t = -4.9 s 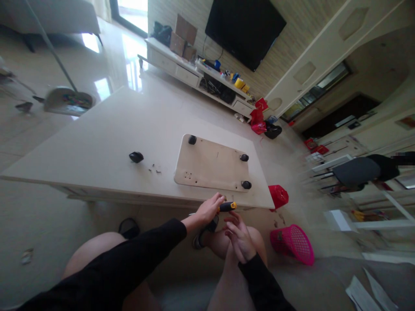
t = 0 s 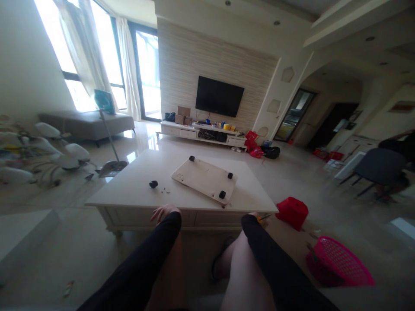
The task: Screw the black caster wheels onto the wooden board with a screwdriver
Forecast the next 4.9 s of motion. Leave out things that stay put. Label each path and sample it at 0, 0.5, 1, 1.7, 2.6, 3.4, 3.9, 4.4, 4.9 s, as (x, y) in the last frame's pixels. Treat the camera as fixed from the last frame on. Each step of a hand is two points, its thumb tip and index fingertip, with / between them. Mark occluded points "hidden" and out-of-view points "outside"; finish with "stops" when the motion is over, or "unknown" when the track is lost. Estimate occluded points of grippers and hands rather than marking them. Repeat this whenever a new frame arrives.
yellow and black screwdriver: hidden hidden (231, 214) (241, 177) (234, 182) stops

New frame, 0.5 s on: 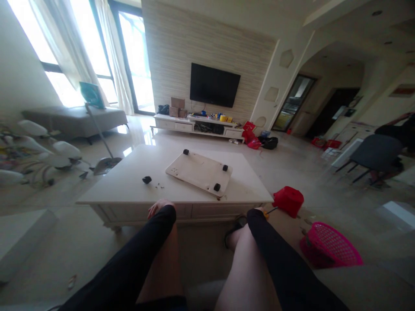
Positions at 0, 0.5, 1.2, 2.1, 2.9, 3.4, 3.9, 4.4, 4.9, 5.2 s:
yellow and black screwdriver: hidden (226, 207) (235, 170) (228, 175) (227, 175) (225, 174) (227, 174) (227, 173) stops

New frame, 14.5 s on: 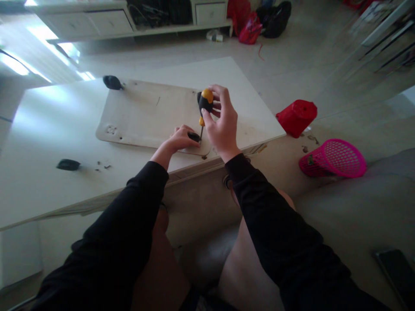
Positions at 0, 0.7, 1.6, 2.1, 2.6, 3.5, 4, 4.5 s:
yellow and black screwdriver: (205, 106) (207, 108) (204, 107) (214, 102) (218, 99) (220, 99) (217, 104) (207, 105)
small metal screw: (200, 143) (200, 143) (200, 143) hidden hidden (194, 126) (85, 150) (87, 164)
right hand: (205, 109)/(203, 89) (204, 108)/(207, 91) (206, 114)/(200, 88) (214, 107)/(214, 84) (210, 104)/(219, 74) (217, 103)/(219, 79) (215, 106)/(220, 85) (206, 109)/(210, 88)

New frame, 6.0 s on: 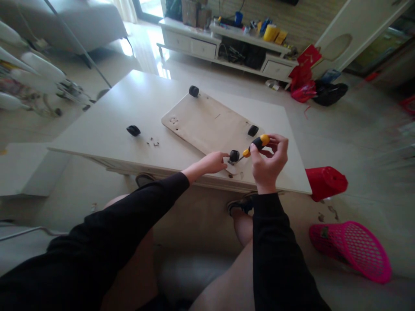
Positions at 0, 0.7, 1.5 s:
right hand: (253, 146)/(265, 136) (245, 151)/(255, 141) (246, 154)/(253, 143)

